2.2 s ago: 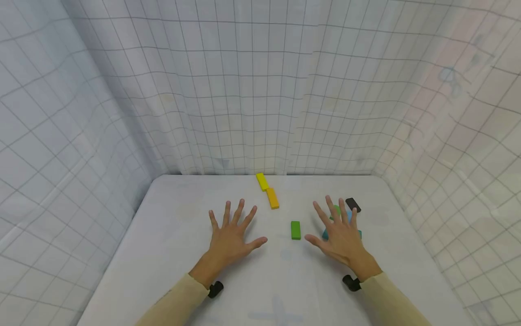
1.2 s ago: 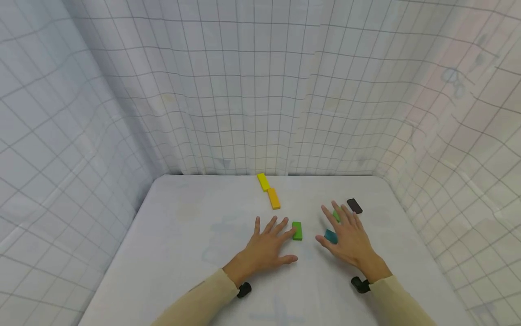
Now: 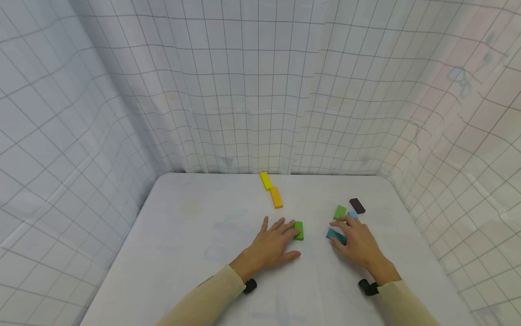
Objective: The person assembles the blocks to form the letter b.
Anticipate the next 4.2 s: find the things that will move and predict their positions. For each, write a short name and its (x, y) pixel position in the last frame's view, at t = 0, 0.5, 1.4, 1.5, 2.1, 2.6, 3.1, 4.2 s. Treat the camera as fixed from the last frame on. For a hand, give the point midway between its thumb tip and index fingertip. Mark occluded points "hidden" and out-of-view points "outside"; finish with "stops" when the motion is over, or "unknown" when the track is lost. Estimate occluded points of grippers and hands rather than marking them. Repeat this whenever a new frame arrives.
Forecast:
green rectangular block: (299, 231) (294, 233) (277, 242) (274, 244) (268, 248) (268, 254) stops
left hand: (291, 241) (287, 242) (269, 248) (265, 250) (258, 256) (257, 261) stops
right hand: (323, 231) (323, 235) (322, 235) (322, 235) (322, 236) (323, 236) (323, 237) (318, 241)

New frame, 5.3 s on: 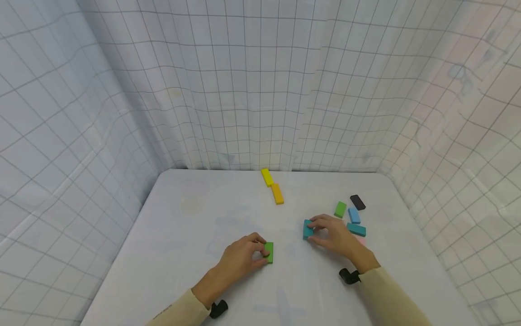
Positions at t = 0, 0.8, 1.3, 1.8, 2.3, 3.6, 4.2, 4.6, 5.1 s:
teal rectangular block: (308, 230) (284, 227) (273, 229) (269, 231) stops
right hand: (300, 234) (276, 231) (265, 232) (262, 234) (262, 235) (262, 237) (265, 228) (266, 217) (270, 202)

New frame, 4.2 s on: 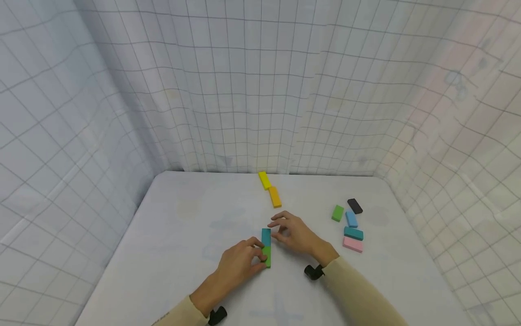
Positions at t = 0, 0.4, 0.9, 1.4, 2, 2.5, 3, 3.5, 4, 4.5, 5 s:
orange rectangular block: (275, 197) (275, 197) (275, 197) (275, 198) (275, 198) (278, 201) (276, 206) (273, 210) (270, 215) stops
right hand: (263, 231) (264, 220) (268, 206) (263, 200) (263, 201) (266, 205) (264, 208) (262, 213) (258, 218) stops

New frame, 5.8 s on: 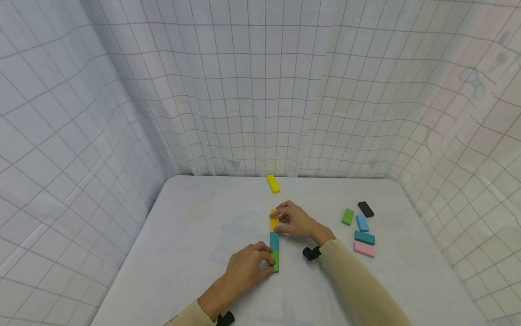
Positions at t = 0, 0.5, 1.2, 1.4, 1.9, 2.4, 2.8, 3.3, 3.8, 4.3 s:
right hand: (264, 223) (264, 224) (265, 224) (265, 222) (265, 209) (266, 200) (266, 198) (266, 196) (270, 196) (271, 201)

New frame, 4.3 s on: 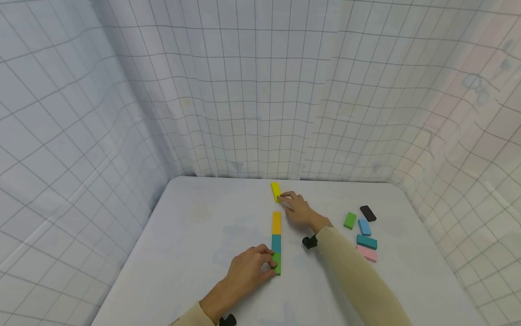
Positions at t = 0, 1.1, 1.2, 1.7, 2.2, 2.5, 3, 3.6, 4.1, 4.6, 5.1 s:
right hand: (273, 203) (270, 208) (270, 208) (270, 210) (269, 212) (270, 212) (269, 214) (269, 215) (268, 215) (270, 216) (279, 217)

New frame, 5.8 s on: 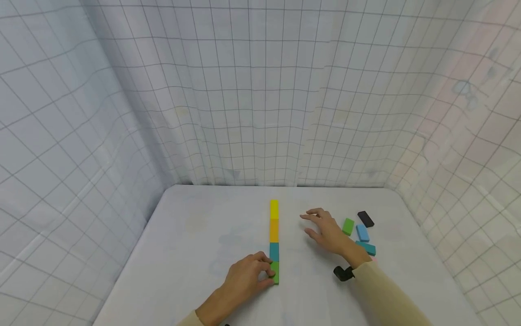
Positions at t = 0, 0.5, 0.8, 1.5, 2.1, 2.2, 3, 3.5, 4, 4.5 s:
green rectangular block: (348, 226) (348, 226) (348, 226) (348, 226) (348, 226) (348, 225) (346, 225) (340, 224) (330, 226) (319, 228)
right hand: (295, 223) (314, 219) (325, 217) (335, 224) (336, 226) (337, 226) (334, 226) (328, 224) (315, 228) (304, 230)

